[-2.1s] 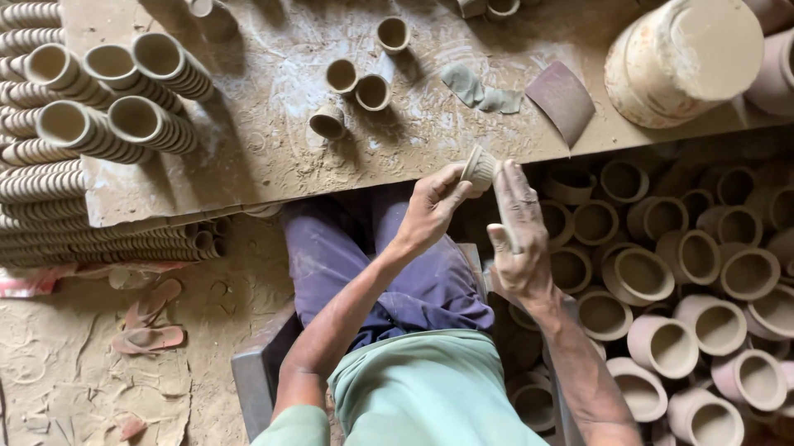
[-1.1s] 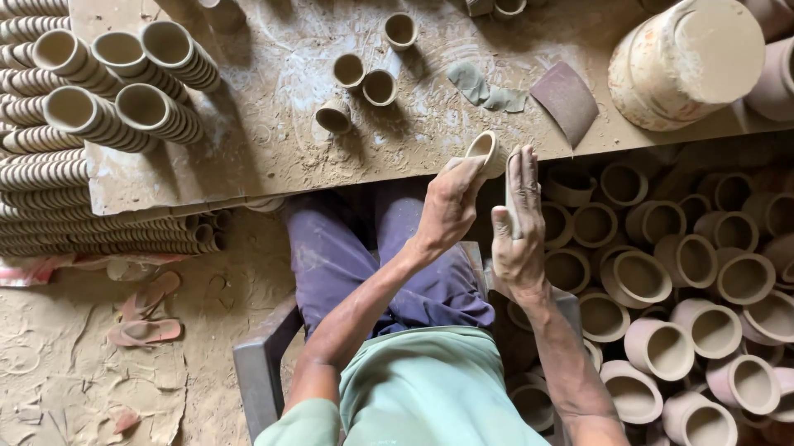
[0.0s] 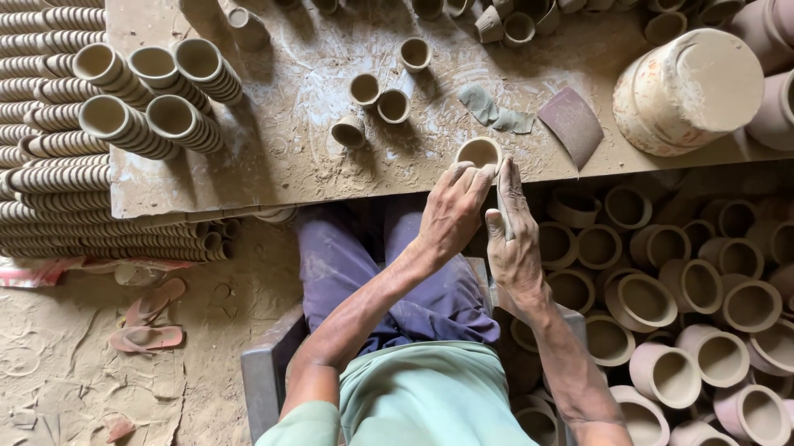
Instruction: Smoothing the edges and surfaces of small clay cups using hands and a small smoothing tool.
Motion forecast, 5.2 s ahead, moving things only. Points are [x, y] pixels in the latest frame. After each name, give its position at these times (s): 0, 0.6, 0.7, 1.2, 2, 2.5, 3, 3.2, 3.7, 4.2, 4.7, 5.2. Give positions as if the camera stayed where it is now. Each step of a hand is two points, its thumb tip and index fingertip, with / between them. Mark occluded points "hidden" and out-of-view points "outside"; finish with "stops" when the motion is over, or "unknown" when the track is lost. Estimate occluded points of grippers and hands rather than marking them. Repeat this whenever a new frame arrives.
small clay cup: [479, 157] [507, 189] [501, 190] [496, 166] [480, 150] [485, 168] [481, 153] [481, 157] [477, 148] [483, 167] [478, 150] [495, 167]
flat grey smoothing pad: [501, 202] [528, 161] [520, 170] [511, 206] [498, 189] [521, 177] [497, 194] [500, 189] [491, 193] [509, 162] [490, 189] [520, 160]
left hand: [476, 192]/[492, 164] [491, 219]/[513, 202] [486, 209]/[497, 191] [493, 190]/[504, 175] [487, 191]/[492, 167] [470, 178]/[479, 164] [483, 184]/[494, 163] [481, 187]/[494, 167] [478, 180]/[486, 156] [477, 194]/[489, 177] [476, 178]/[485, 161] [494, 199]/[506, 183]
right hand: [489, 212]/[509, 163] [541, 189]/[534, 147] [558, 182]/[523, 170] [499, 229]/[514, 171] [487, 205]/[510, 149] [529, 199]/[530, 145] [479, 211]/[501, 158] [484, 200]/[506, 150] [476, 208]/[495, 159] [516, 177]/[508, 135] [476, 207]/[492, 157] [522, 181]/[529, 127]

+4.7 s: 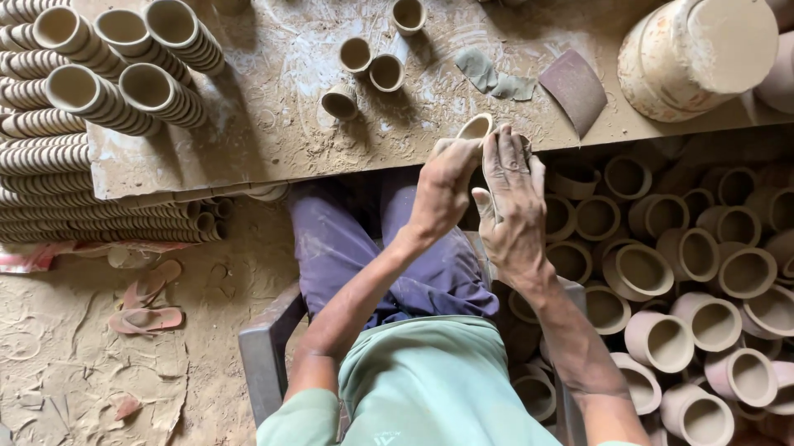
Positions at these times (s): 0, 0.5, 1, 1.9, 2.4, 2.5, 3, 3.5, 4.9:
small clay cup: [476, 131] [494, 149] [484, 163] [491, 165] [489, 167] [490, 164] [498, 174] [506, 178] [475, 165]
flat grey smoothing pad: [489, 171] [520, 140] [544, 181] [511, 196] [503, 201] [501, 194] [516, 159] [526, 142] [522, 177]
left hand: [474, 161]/[484, 142] [493, 182]/[505, 165] [460, 165]/[481, 155] [487, 191]/[493, 170] [476, 174]/[489, 158] [486, 181]/[495, 166] [490, 183]/[495, 169] [492, 181]/[502, 169] [456, 154]/[472, 159]
right hand: [474, 190]/[491, 137] [522, 162]/[529, 106] [586, 182]/[547, 168] [548, 192]/[511, 170] [491, 221]/[515, 171] [489, 211]/[511, 159] [511, 188]/[525, 131] [556, 149]/[529, 115] [568, 167]/[527, 152]

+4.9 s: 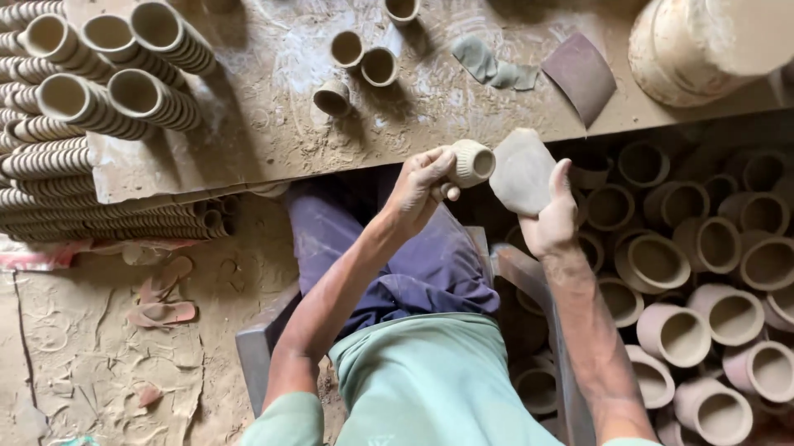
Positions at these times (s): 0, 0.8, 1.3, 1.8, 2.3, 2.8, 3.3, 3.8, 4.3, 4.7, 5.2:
small clay cup: [470, 164] [466, 150] [473, 161] [493, 182] [467, 148] [468, 157] [456, 143] [446, 134] [461, 153] [459, 133] [374, 105]
flat grey smoothing pad: [522, 172] [499, 180] [517, 154] [527, 138] [522, 176] [496, 166] [483, 174] [482, 164] [506, 143] [514, 145] [531, 158]
left hand: [449, 153]/[467, 156] [477, 166]/[476, 148] [488, 165]/[489, 157] [499, 180]/[508, 163] [454, 146]/[468, 131] [471, 167]/[475, 142] [461, 151]/[462, 128] [460, 144]/[460, 122] [450, 140]/[463, 125] [466, 149]/[479, 130] [368, 96]/[381, 86]
right hand: [569, 161]/[527, 145] [485, 200]/[505, 142] [510, 179]/[523, 115] [550, 159]/[539, 102] [507, 192]/[530, 129] [479, 184]/[498, 125] [468, 192]/[486, 134] [470, 188]/[488, 127] [539, 145]/[506, 120] [540, 141]/[519, 146] [529, 163]/[527, 124]

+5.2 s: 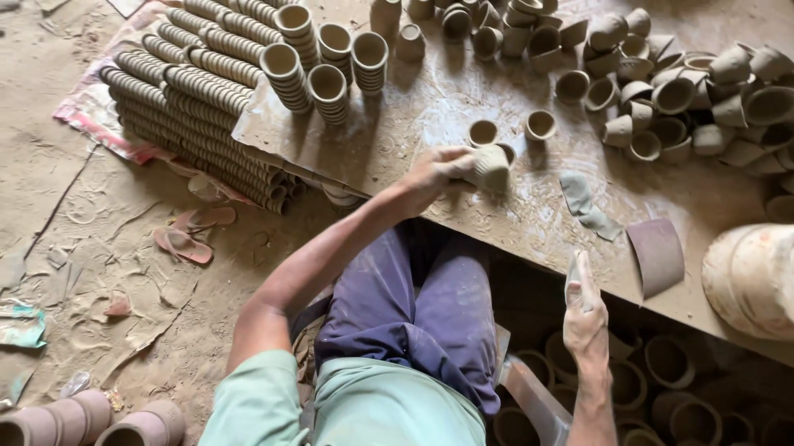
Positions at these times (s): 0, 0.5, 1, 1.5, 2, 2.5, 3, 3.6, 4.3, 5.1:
small clay cup: [489, 167] [416, 125] [355, 3] [352, 30] [360, 37] [381, 55] [401, 72] [417, 60] stops
small clay cup: [444, 153] [444, 153] [444, 153] [444, 153] [444, 153] [444, 153] [444, 153] [474, 161] [538, 210] [536, 245]
flat grey smoothing pad: [574, 280] [573, 273] [572, 271] [570, 267] [569, 259] [573, 257] [578, 252] [572, 256] [591, 253] [585, 248]
left hand: [473, 162]/[485, 161] [395, 123]/[408, 122] outside [348, 15]/[347, 19] [359, 46]/[354, 27] [411, 47]/[408, 61] [416, 94]/[405, 98] [474, 172]/[475, 148] [521, 204]/[541, 197] [523, 231]/[539, 233]
right hand: [573, 281]/[583, 252] [562, 274]/[571, 249] [561, 271]/[570, 247] [559, 266]/[567, 245] [560, 258]/[567, 239] [564, 254]/[571, 238] [568, 251]/[576, 232] [561, 257]/[572, 235] [591, 257]/[597, 235] [594, 251]/[596, 232]

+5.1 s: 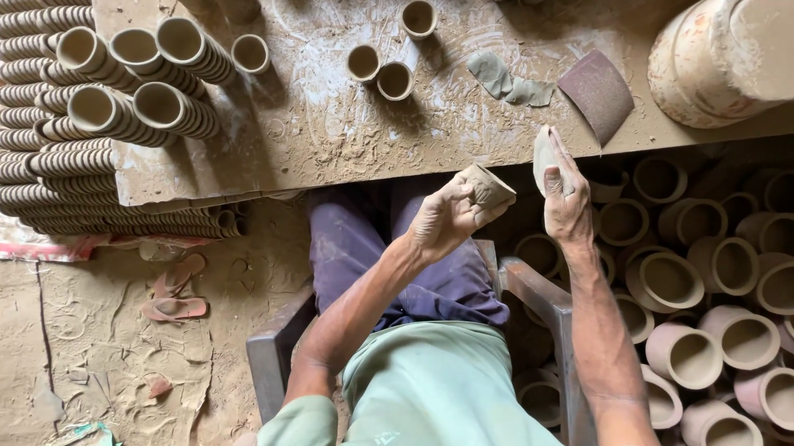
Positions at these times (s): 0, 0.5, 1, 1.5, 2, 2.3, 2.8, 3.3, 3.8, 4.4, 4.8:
small clay cup: [489, 190] [500, 179] [498, 169] [507, 149] [499, 184] [488, 201] [503, 198] [484, 209] [515, 212] [511, 216] [510, 207]
flat grey smoothing pad: [545, 161] [548, 164] [538, 167] [533, 175] [553, 173] [543, 175] [546, 175] [546, 175] [547, 170] stops
left hand: [469, 184]/[490, 167] [473, 171]/[505, 167] [487, 183]/[502, 177] [514, 179]/[519, 170] [472, 177]/[502, 174] [470, 177]/[500, 198] [480, 169]/[521, 169] [479, 169]/[513, 200] [488, 194]/[524, 186] [493, 205]/[526, 214] [485, 193]/[517, 194]
right hand: [552, 167]/[551, 132] [560, 169]/[556, 135] [550, 188]/[550, 138] [550, 194]/[553, 135] [599, 173]/[563, 150] [591, 173]/[566, 154] [591, 175]/[560, 155] [593, 175]/[560, 154] [597, 174]/[575, 161] [604, 172]/[570, 156] [597, 167]/[567, 153]

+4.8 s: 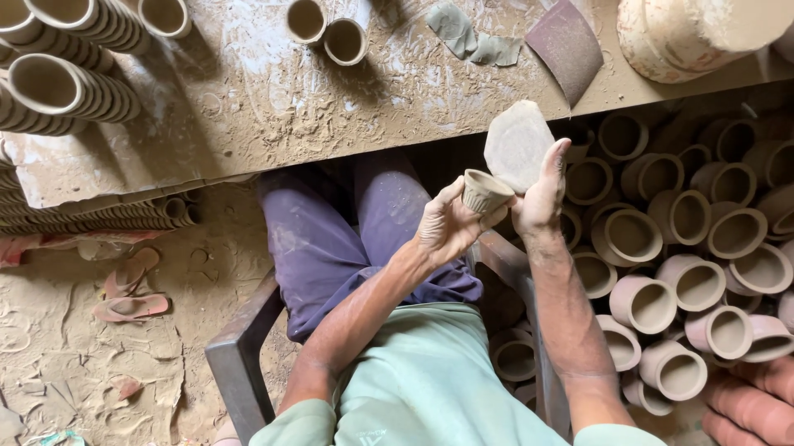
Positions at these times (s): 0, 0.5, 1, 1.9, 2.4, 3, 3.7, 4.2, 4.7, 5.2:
small clay cup: [485, 192] [475, 168] [487, 170] [496, 164] [487, 161] [438, 153] [429, 157] [500, 176] [508, 165] [503, 158]
flat grey smoothing pad: [519, 146] [520, 146] [510, 145] [512, 145] [508, 144] [498, 155] [500, 153] [491, 142] [498, 161] [495, 151]
left hand: [458, 179]/[491, 176] [444, 161]/[476, 168] [466, 164]/[470, 164] [507, 181]/[497, 140] [499, 180]/[491, 139] [432, 150]/[440, 127] [420, 145]/[436, 129] [506, 193]/[504, 151] [395, 83]/[382, 44] [300, 40]/[305, 45]
right hand: [572, 143]/[539, 128] [571, 146]/[536, 125] [557, 149]/[520, 129] [539, 154]/[505, 127] [524, 153]/[497, 131] [531, 153]/[506, 134] [531, 155]/[505, 135] [529, 146]/[492, 138] [539, 145]/[509, 132] [532, 136]/[502, 128]

